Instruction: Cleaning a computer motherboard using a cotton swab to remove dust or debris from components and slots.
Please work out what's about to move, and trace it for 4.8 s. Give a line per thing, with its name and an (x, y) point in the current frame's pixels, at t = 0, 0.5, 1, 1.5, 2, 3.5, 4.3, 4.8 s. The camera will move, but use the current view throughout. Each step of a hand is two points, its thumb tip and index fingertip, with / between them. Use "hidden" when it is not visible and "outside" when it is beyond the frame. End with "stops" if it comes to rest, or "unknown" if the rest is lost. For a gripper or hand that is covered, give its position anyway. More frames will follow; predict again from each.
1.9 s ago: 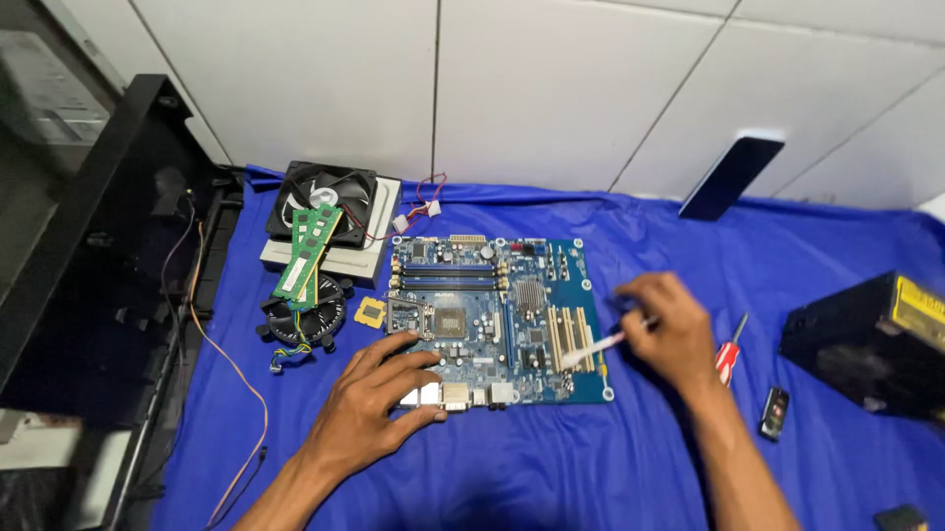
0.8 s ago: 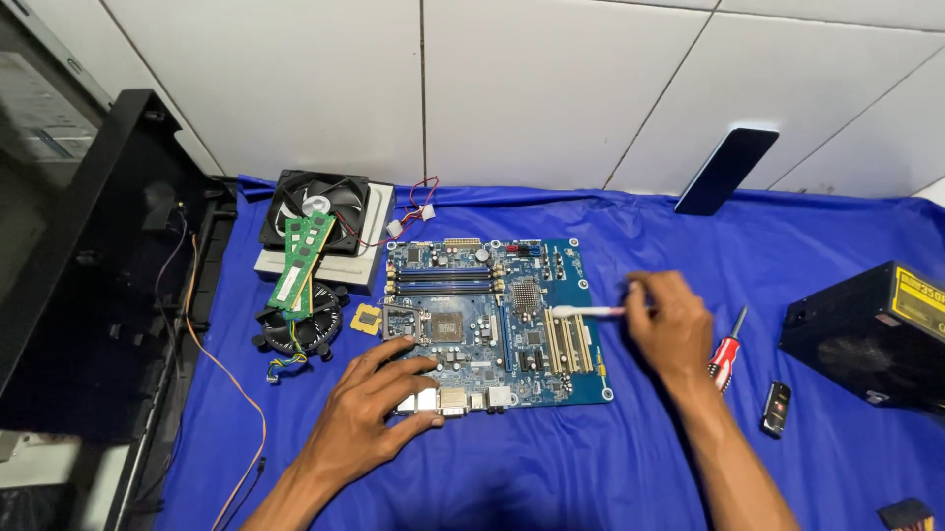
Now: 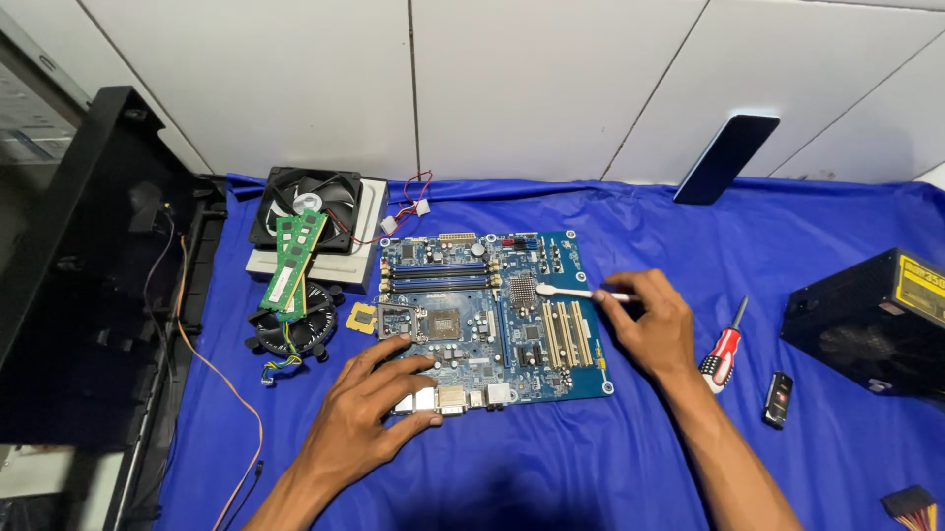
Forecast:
white and pink toothbrush: (585, 294) (588, 290) (565, 279) (582, 286) (573, 291) (586, 298) (584, 288) (576, 297)
right hand: (599, 295)/(606, 284) (624, 295)/(621, 283) (600, 295)/(594, 279) (618, 282)/(618, 293) (607, 293)/(607, 298) (618, 298)/(624, 305) (620, 285)/(621, 286) (615, 291)/(624, 308)

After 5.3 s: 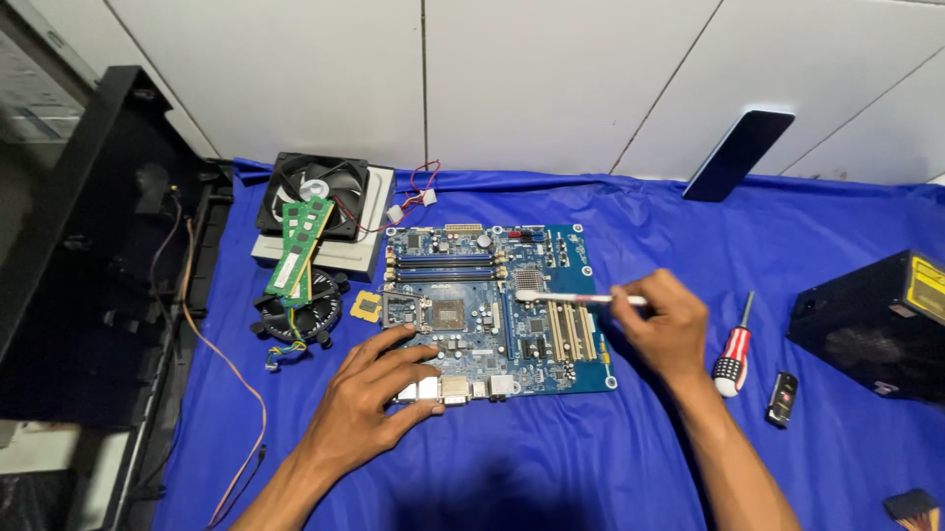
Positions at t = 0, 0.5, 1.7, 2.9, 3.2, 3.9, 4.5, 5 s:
white and pink toothbrush: (577, 298) (621, 253) (560, 272) (637, 245) (624, 258) (495, 300) (480, 326) (476, 317)
left hand: (441, 406)/(438, 377) (445, 410)/(435, 374) (508, 226)/(473, 212) (430, 267)/(419, 301) (429, 297)/(411, 287) (439, 318)/(453, 320) (451, 346)/(435, 344) (441, 322)/(435, 323)
right hand: (616, 289)/(620, 299) (654, 257)/(667, 271) (571, 306)/(618, 310) (608, 277)/(621, 311) (614, 273)/(613, 292) (590, 314)/(602, 262) (581, 281)/(589, 231) (568, 287)/(579, 233)

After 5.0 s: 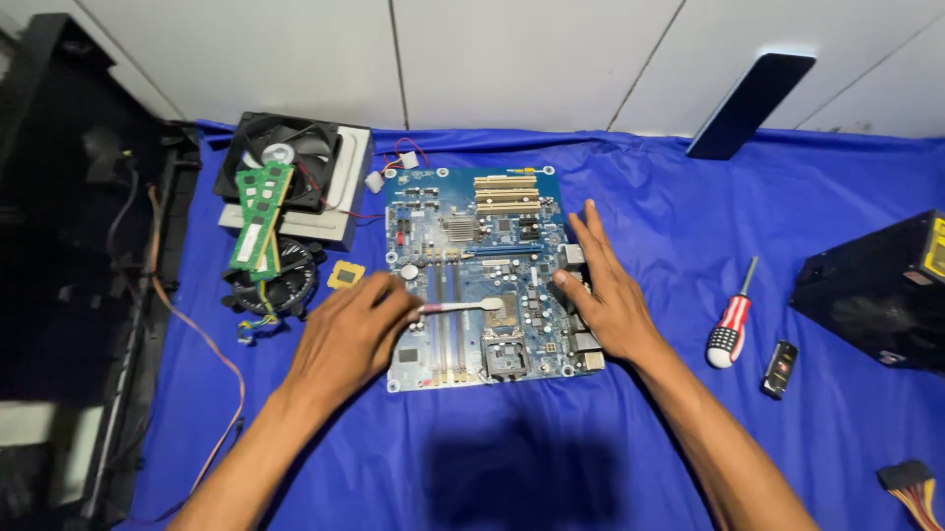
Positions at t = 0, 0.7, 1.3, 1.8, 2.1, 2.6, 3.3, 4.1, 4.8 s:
white and pink toothbrush: (455, 307) (446, 311) (453, 310) (458, 308) (462, 311) (450, 313) (467, 327) (455, 310) (465, 319)
left hand: (417, 314)/(411, 313) (412, 316)/(413, 314) (416, 322)/(414, 319) (424, 318)/(417, 316) (430, 330)/(426, 318) (415, 324)/(414, 313) (436, 339)/(434, 328) (421, 323)/(415, 313) (433, 336)/(433, 324)
right hand: (554, 274)/(569, 213) (555, 283)/(565, 216) (560, 286)/(564, 229) (567, 271)/(564, 249) stops

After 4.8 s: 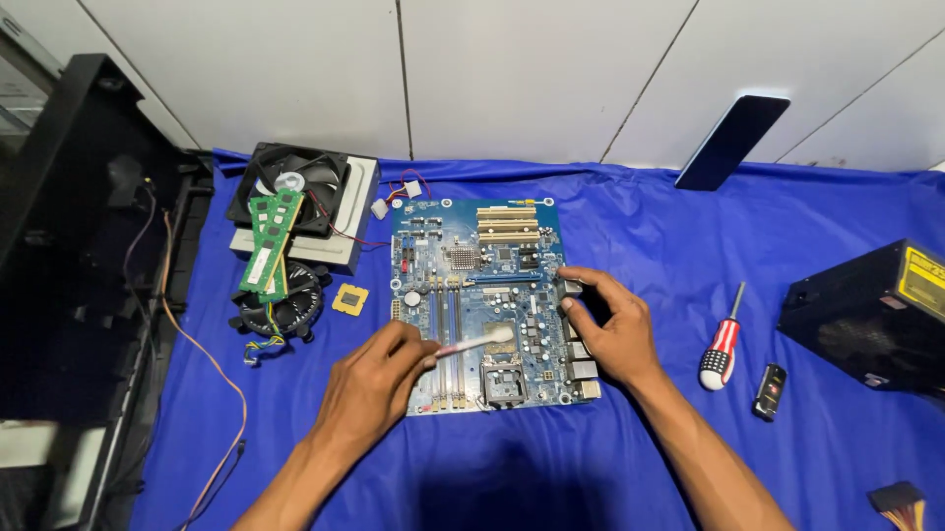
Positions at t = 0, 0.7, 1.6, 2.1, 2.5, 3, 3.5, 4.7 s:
white and pink toothbrush: (467, 344) (444, 331) (448, 333) (449, 335) (457, 341) (460, 333) (452, 333) (375, 380)
left hand: (436, 360)/(436, 348) (410, 343)/(411, 332) (413, 346)/(414, 334) (415, 345)/(416, 334) (420, 356)/(422, 339) (429, 346)/(425, 339) (418, 346)/(418, 332) (341, 375)/(349, 378)

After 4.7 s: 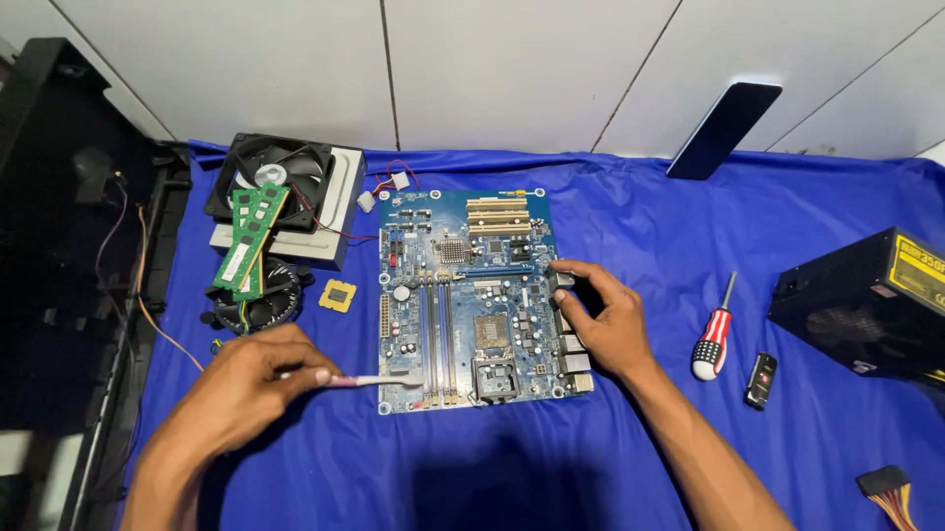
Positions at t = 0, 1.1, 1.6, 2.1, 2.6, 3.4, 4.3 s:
white and pink toothbrush: (368, 381) (405, 392) (420, 391) (419, 314) (388, 303) (418, 374) (512, 379)
left hand: (332, 376)/(341, 379) (369, 397)/(372, 402) (388, 391)/(392, 393) (384, 336)/(389, 323) (349, 316)/(353, 307) (387, 366)/(401, 369) (480, 418)/(480, 392)
right hand: (559, 293)/(554, 267) (559, 290)/(553, 265) (560, 290)/(553, 266) (560, 290)/(553, 265) (558, 290)/(552, 265) (560, 289)/(554, 264) (497, 396)/(491, 380)

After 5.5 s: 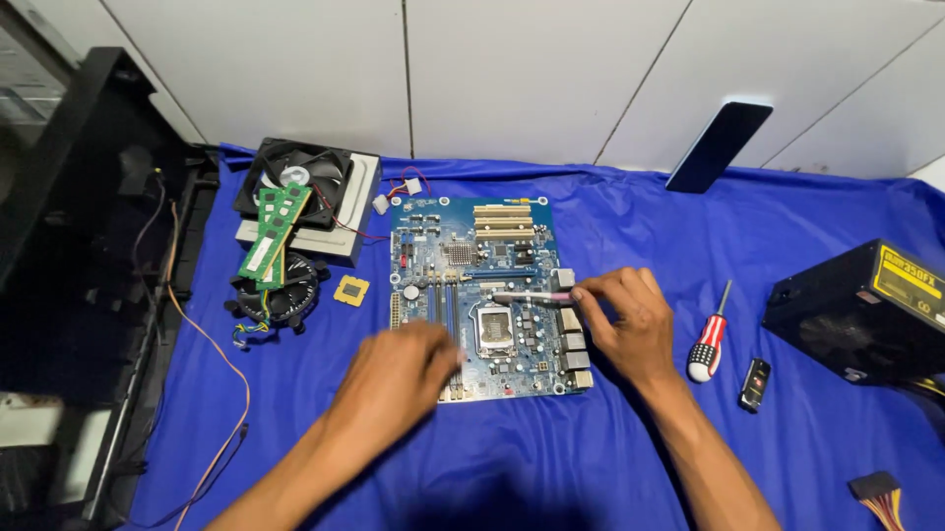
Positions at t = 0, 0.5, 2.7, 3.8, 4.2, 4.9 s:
left hand: (456, 359)/(454, 360) (466, 321)/(461, 298) (517, 511)/(562, 469) (408, 330)/(391, 310) (425, 353)/(403, 309) (426, 356)/(404, 311)
right hand: (576, 288)/(578, 290) (579, 282)/(583, 285) (564, 303)/(565, 296) (554, 317)/(571, 300) (573, 315)/(583, 308) (575, 309)/(579, 313)

